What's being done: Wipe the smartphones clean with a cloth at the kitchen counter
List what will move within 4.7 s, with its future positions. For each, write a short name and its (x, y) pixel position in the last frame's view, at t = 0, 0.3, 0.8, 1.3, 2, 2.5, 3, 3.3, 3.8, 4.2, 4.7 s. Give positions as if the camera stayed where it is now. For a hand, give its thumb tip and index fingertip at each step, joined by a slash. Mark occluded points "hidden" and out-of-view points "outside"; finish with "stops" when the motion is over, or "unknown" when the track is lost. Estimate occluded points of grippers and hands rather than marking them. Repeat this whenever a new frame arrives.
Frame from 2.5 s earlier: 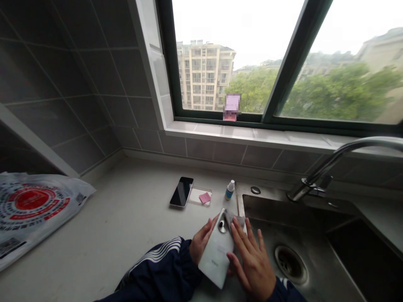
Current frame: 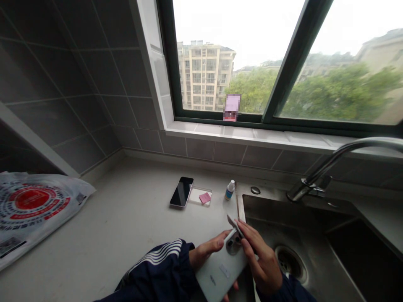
white smartphone: (222, 267) (222, 267) (222, 268) (222, 269) (217, 268) (218, 247) (220, 235) (220, 235) (220, 235) (217, 245) (217, 245)
gray cleaning cloth: (235, 226) (235, 226) (234, 226) (234, 226) (225, 231) (219, 240) (212, 250) (212, 250) (214, 248) (219, 238) (218, 238)
left hand: (222, 241)/(239, 233) (223, 240)/(240, 235) (225, 241)/(240, 236) (226, 241)/(241, 235) (220, 232)/(234, 230) (207, 212)/(227, 214) (204, 210)/(224, 213) stops
right hand: (245, 242)/(237, 224) (244, 243)/(237, 224) (243, 243)/(237, 224) (242, 243)/(237, 225) (228, 259)/(221, 237) (220, 277)/(213, 249) outside/(205, 274) outside/(206, 268) (212, 298)/(206, 265) (221, 276)/(213, 251) (222, 274)/(213, 249)

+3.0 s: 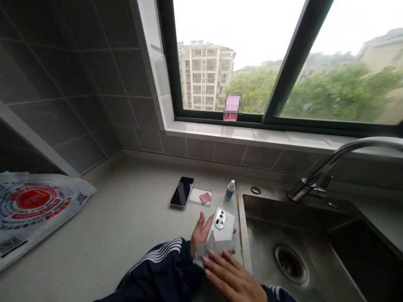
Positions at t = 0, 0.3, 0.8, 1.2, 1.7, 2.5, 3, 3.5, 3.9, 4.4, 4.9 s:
white smartphone: (220, 235) (220, 235) (220, 235) (218, 245) (218, 244) (218, 245) (218, 246) (217, 246) (217, 245) (217, 233) (217, 245)
gray cleaning cloth: (213, 250) (213, 250) (214, 248) (219, 238) (219, 238) (219, 237) (221, 234) (221, 234) (221, 234) (214, 250) (222, 228)
right hand: outside/(206, 273) outside/(206, 267) (213, 298)/(206, 265) (222, 276)/(213, 251) (222, 273)/(214, 249) (223, 271)/(214, 248) (225, 266)/(216, 244) (225, 266)/(217, 244) (225, 267)/(216, 245) outside/(205, 268) (225, 264)/(218, 240)

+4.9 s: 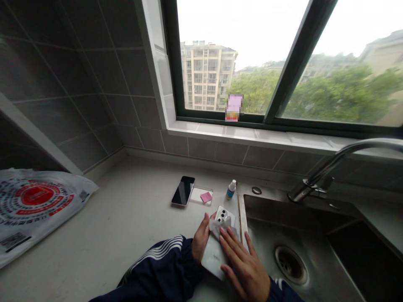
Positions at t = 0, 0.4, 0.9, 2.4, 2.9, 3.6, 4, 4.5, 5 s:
white smartphone: (218, 243) (218, 247) (220, 253) (219, 258) (220, 255) (220, 260) (221, 256) (220, 261) (220, 261)
gray cleaning cloth: (223, 227) (230, 221) (235, 218) (232, 223) (231, 220) (232, 219) (232, 218) (234, 221) (235, 222)
left hand: (210, 211)/(225, 208) (211, 215)/(227, 210) (215, 219)/(231, 217) (215, 222)/(235, 222) (214, 221)/(233, 218) (216, 223)/(234, 221) (212, 220)/(233, 221) (214, 221)/(237, 227) (214, 222)/(236, 226)
right hand: (226, 262)/(220, 239) (230, 253)/(228, 228) (234, 248)/(236, 224) (232, 252)/(229, 228) (235, 249)/(233, 225) (239, 248)/(237, 224) (242, 245)/(239, 223) (244, 246)/(240, 224) (247, 245)/(241, 224)

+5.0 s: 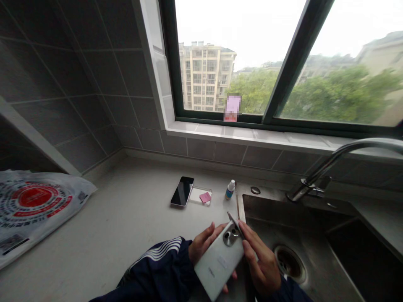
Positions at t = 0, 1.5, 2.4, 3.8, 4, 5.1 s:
white smartphone: (219, 261) (217, 256) (217, 232) (204, 192) (204, 194) (204, 202)
gray cleaning cloth: (234, 222) (231, 220) (214, 249) (217, 264) stops
left hand: (213, 222)/(235, 226) (212, 218)/(230, 217) (203, 208)/(222, 209) (211, 194)/(209, 185) (210, 195)/(209, 187) (207, 193)/(204, 183)
right hand: (246, 244)/(240, 224) (233, 252)/(227, 230) (219, 277)/(214, 269) (226, 275)/(219, 271) stops

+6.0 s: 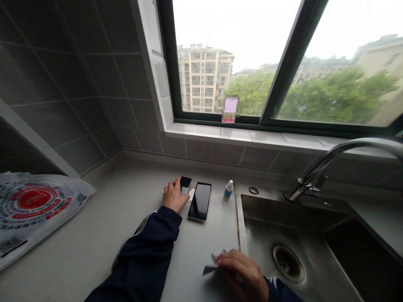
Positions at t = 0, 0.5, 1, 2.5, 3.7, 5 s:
black smartphone with pink edges: (181, 190) (211, 213) (218, 232) (225, 254) (222, 238) (223, 251)
gray cleaning cloth: (215, 264) (227, 253) (239, 237) hidden (220, 245) (229, 227)
left hand: (187, 193)/(181, 177) (213, 216)/(216, 204) (221, 232)/(224, 217) (219, 225)/(235, 224) (208, 215)/(227, 220) (215, 225)/(232, 225)
right hand: (226, 271)/(218, 266) (234, 247)/(231, 245) (243, 230)/(240, 221) unknown

